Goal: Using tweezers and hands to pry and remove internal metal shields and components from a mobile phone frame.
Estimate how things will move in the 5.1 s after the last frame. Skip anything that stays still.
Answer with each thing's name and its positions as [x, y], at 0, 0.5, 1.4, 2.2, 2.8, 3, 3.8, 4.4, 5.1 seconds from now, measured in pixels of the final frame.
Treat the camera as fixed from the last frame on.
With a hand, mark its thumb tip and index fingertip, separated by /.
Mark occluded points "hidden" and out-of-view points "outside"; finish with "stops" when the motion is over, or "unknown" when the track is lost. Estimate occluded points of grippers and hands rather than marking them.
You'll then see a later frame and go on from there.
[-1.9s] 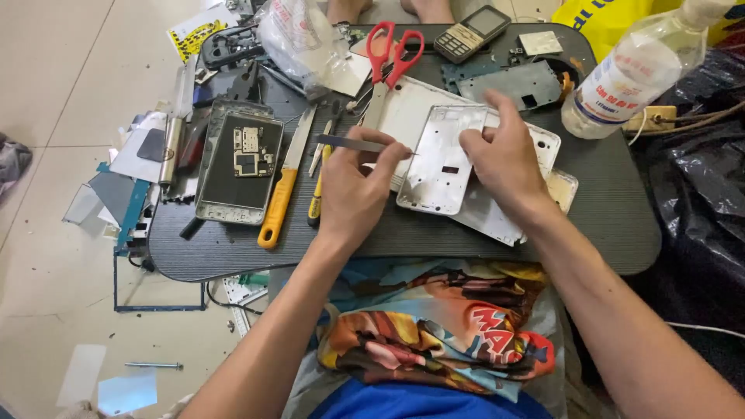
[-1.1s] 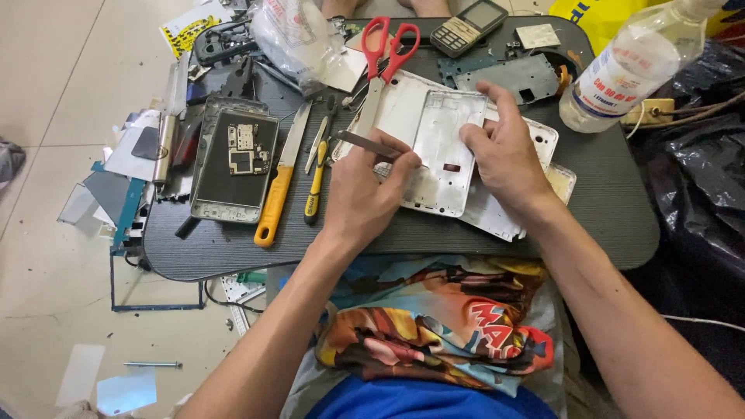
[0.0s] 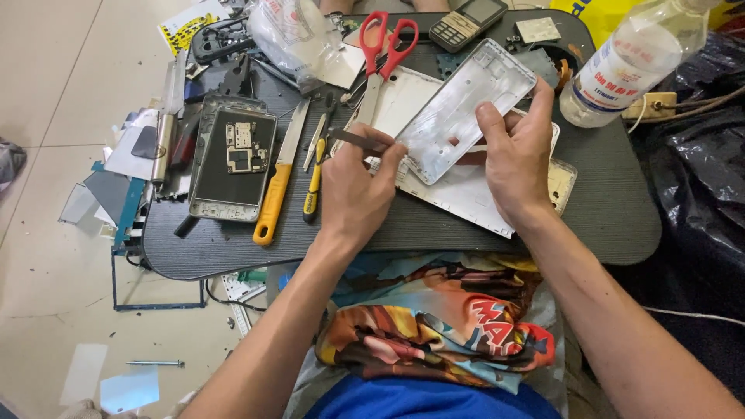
metal tweezers: [368, 143] [366, 139] [359, 137] [336, 123] [363, 112] [371, 117] stops
white and silver phone frame: [464, 112] [465, 109] [465, 114] [451, 95] [440, 145] stops
left hand: [402, 150]/[392, 147] [399, 145]/[386, 144] [397, 135]/[386, 139] [375, 107]/[369, 114] [398, 113]/[385, 111] [405, 122]/[392, 120] [400, 124]/[391, 122] [400, 129]/[390, 126] [403, 131]/[396, 129]
right hand: [483, 111]/[517, 68] [487, 105]/[521, 64] [485, 100]/[502, 82] [457, 84]/[460, 63] [405, 166]/[429, 105] [404, 165]/[429, 114] [407, 175]/[434, 118] [406, 172]/[433, 119] [405, 168]/[433, 119]

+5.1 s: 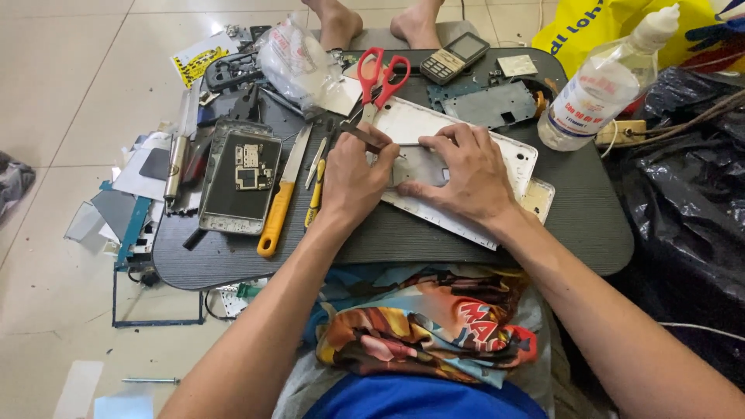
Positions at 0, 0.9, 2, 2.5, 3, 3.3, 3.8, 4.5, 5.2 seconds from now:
white and silver phone frame: [428, 166] [428, 168] [430, 168] [429, 168] [429, 169] [429, 169] [427, 169] [426, 166] [412, 185]
left hand: [396, 149]/[390, 148] [395, 149]/[389, 147] [399, 151]/[392, 149] [390, 147]/[383, 144] [389, 145]/[384, 145] [386, 143]/[381, 142] [383, 141]/[381, 139] [386, 139]/[381, 136] [391, 141]/[387, 138]
right hand: [398, 183]/[423, 140] [398, 183]/[422, 140] [401, 188]/[421, 141] [401, 186]/[422, 142] [399, 186]/[422, 141] [398, 186]/[423, 142] [399, 186]/[422, 141] [398, 181]/[424, 140] [431, 172]/[425, 145]

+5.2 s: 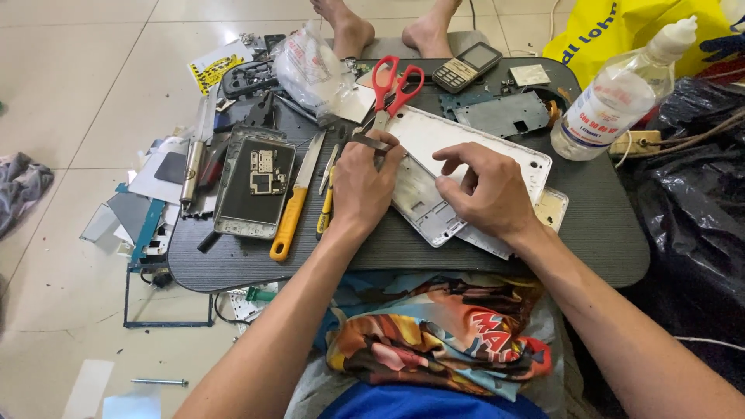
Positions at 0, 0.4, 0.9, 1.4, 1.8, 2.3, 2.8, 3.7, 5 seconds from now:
metal tweezers: [375, 144] [378, 145] [388, 149] [390, 152] [397, 156] [390, 151] stops
left hand: [401, 151]/[397, 148] [403, 151]/[400, 149] [414, 152]/[407, 145] [416, 158]/[406, 151] [421, 164]/[412, 159] [417, 156]/[408, 154] [416, 158]/[407, 156] [418, 160]/[409, 157] [419, 164]/[409, 160]
right hand: [441, 183]/[436, 156] [441, 179]/[435, 170] [436, 182]/[419, 145] [449, 160]/[430, 147] [437, 159]/[428, 148] [407, 194]/[417, 151] [405, 197]/[420, 147] [403, 199]/[420, 148] [406, 193]/[419, 146]

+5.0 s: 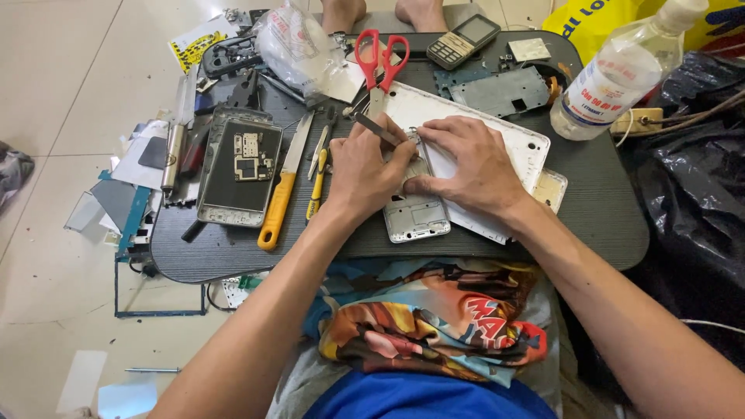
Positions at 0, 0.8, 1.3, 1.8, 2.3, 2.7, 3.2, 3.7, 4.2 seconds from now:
metal tweezers: [383, 133] [379, 129] [366, 127] [357, 124] [351, 125] [353, 124] [359, 125] [350, 123] [353, 125]
white and silver phone frame: [413, 187] [413, 187] [411, 181] [407, 179] [416, 156] [417, 158] [417, 160] [419, 156] [431, 161]
left hand: [415, 147]/[404, 143] [409, 136]/[399, 133] [398, 133]/[389, 130] [388, 126]/[377, 121] [380, 125]/[373, 123] [380, 124]/[373, 122] [380, 128]/[376, 124] [380, 120]/[373, 117] [384, 122]/[375, 120]
right hand: [402, 178]/[415, 128] [400, 181]/[413, 122] [407, 171]/[417, 126] [379, 183]/[429, 130] [401, 163]/[430, 128] [410, 156]/[431, 126] [412, 158]/[431, 128] [421, 147]/[425, 125] [439, 150]/[444, 117]

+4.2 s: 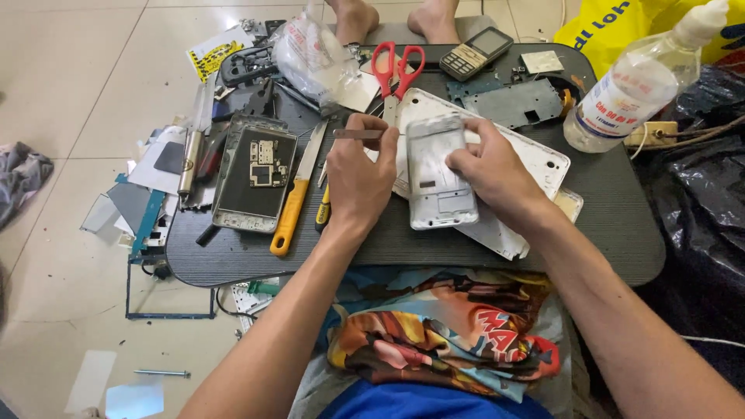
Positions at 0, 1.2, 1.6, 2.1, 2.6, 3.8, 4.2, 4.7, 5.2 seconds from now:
metal tweezers: [364, 134] [382, 140] [384, 136] [388, 164] [367, 155] [375, 156] [374, 157] [364, 153] [362, 148]
white and silver phone frame: [441, 171] [456, 190] [455, 189] [450, 188] [454, 172] [454, 189] [452, 189] [443, 195] [438, 193]
left hand: [396, 131]/[387, 129] [410, 146]/[404, 145] [407, 148]/[403, 144] [410, 167]/[409, 168] [400, 151]/[391, 150] [404, 162]/[398, 161] [403, 162]/[395, 162] [390, 154]/[383, 155] [389, 151]/[383, 148]
right hand: [450, 160]/[455, 127] [455, 155]/[445, 127] [455, 155]/[444, 124] [454, 154]/[446, 125] [465, 133]/[461, 107] [455, 141]/[442, 124] [454, 141]/[440, 123] [442, 146]/[432, 124] [445, 144]/[443, 123]

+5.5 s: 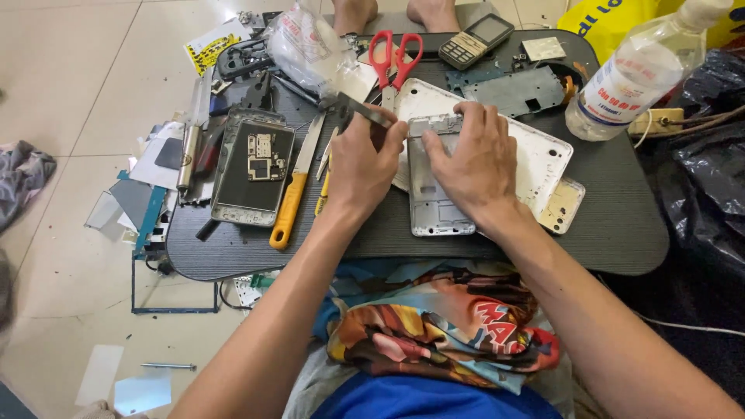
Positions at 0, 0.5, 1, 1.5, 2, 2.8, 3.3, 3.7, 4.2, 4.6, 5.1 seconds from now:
left hand: [401, 122]/[393, 122] [394, 119]/[400, 126] [400, 126]/[400, 125] [406, 131]/[406, 130] [407, 135]/[406, 135] [409, 137]/[408, 140] [406, 136]/[405, 139] stops
right hand: [431, 128]/[455, 107] [419, 134]/[421, 123] [426, 128]/[438, 124] [427, 124]/[426, 115] [429, 126]/[425, 118] [427, 127]/[424, 119] [425, 130]/[421, 123] [419, 135]/[418, 125] stops

